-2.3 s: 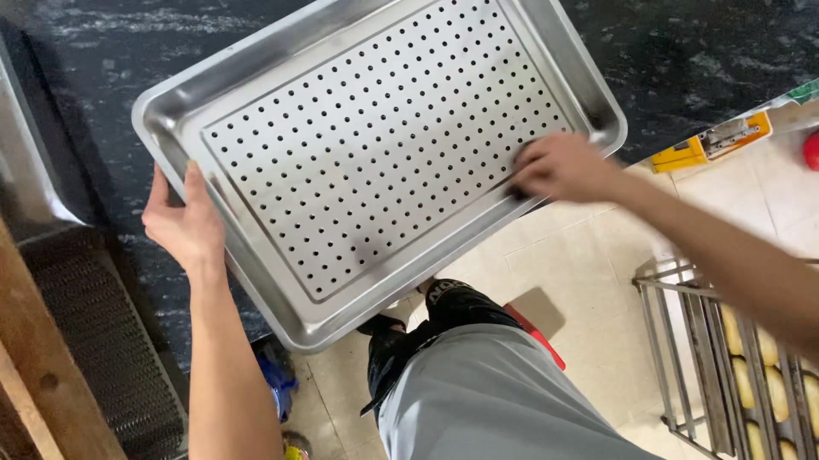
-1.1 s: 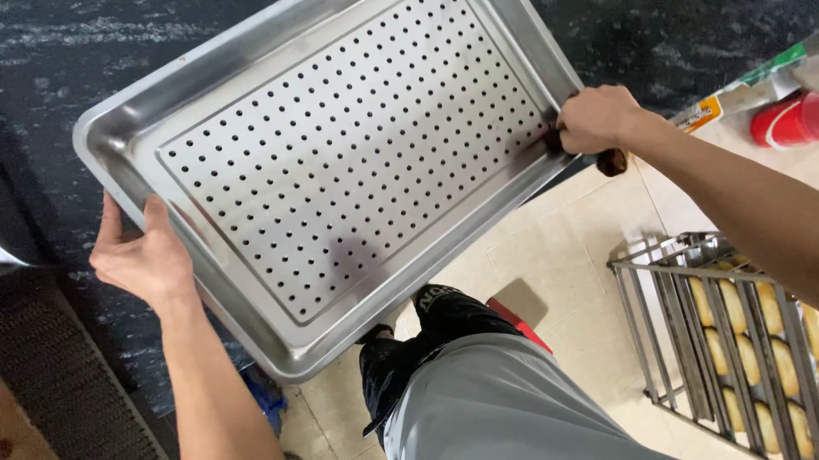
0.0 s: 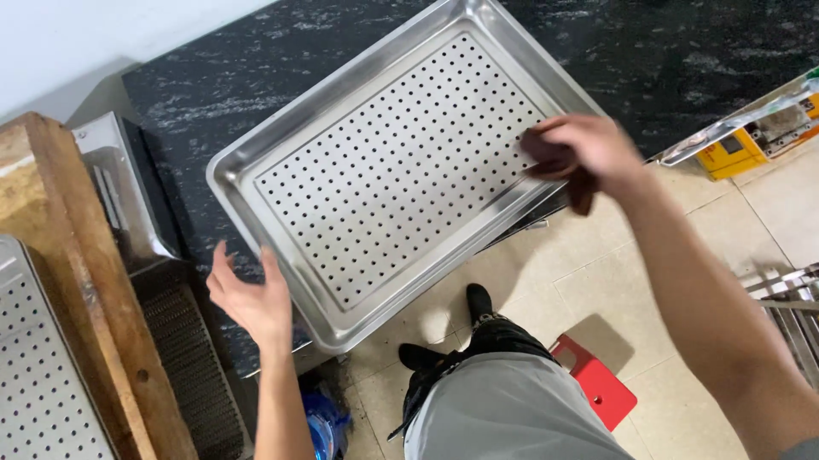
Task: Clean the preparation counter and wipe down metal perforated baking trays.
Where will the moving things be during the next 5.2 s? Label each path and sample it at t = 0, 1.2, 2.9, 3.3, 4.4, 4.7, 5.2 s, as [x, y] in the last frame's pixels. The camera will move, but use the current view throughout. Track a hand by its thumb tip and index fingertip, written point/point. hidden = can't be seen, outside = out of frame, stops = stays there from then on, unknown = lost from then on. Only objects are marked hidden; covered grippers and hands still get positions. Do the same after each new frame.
brown cloth: [561, 164] [621, 109] stops
neon yellow plastic scraper: hidden hidden hidden [536, 129] [518, 150] [515, 155] [593, 37]
left hand: [268, 251]/[222, 245] [530, 196]/[496, 168] [511, 145]/[509, 151] [387, 222]/[382, 220] [385, 227]/[383, 226] stops
right hand: [548, 135]/[532, 131] [516, 142]/[524, 139] unknown

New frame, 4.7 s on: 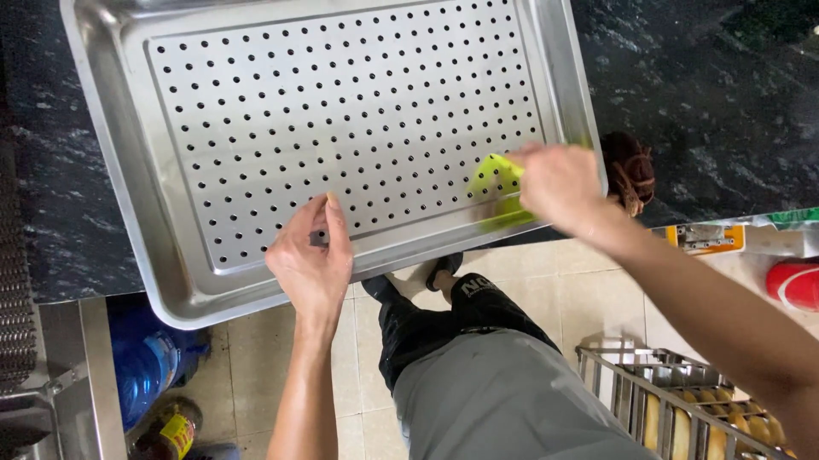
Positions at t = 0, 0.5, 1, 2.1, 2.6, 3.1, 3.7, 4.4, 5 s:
perforated steel tray: [346, 128] [346, 128] [356, 126] [401, 129] [402, 131] [403, 128] [391, 142] [408, 127] [403, 116]
brown cloth: [627, 174] [627, 174] [627, 174] outside outside outside outside outside [86, 145]
neon yellow plastic scraper: [507, 167] [653, 80] [692, 133] stops
left hand: [330, 197]/[327, 193] [324, 197]/[318, 194] [165, 221]/[117, 219] [154, 120]/[65, 90] [141, 130]/[65, 88] [151, 130]/[65, 88] [136, 131]/[64, 84] [50, 135]/[82, 135] outside/[63, 134]
right hand: [545, 169]/[512, 152] [655, 62]/[678, 46] [652, 140]/[674, 121] outside outside outside outside outside [105, 156]/[95, 142]

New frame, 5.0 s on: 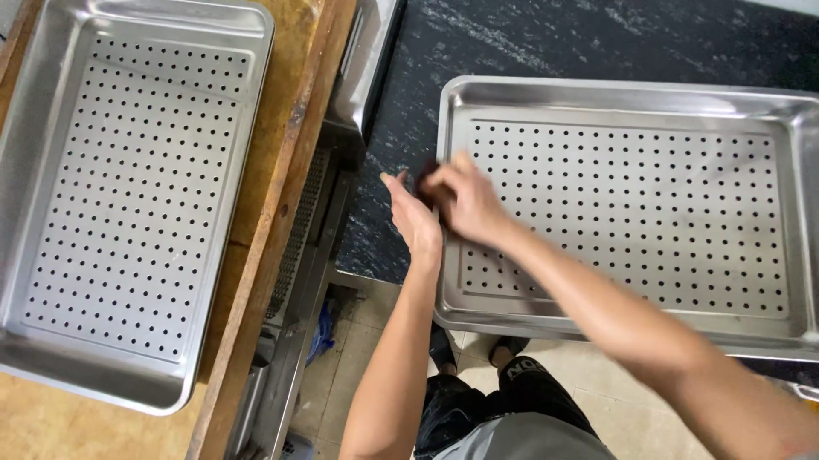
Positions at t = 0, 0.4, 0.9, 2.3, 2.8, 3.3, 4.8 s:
perforated steel tray: [624, 217] [618, 218] [617, 223] [593, 214] [602, 221] [596, 210] [641, 212]
brown cloth: [433, 184] [439, 117] [425, 290] outside [776, 121] [791, 301] outside
left hand: [386, 176]/[404, 170] [374, 182]/[408, 170] [453, 177]/[449, 170] [455, 181]/[446, 172] [455, 178]/[438, 179] [441, 184]/[433, 173] [448, 201]/[437, 222]
right hand: [431, 192]/[432, 182] [437, 120]/[440, 115] [433, 328]/[428, 315] outside [790, 128]/[805, 112] [774, 316]/[800, 299] outside

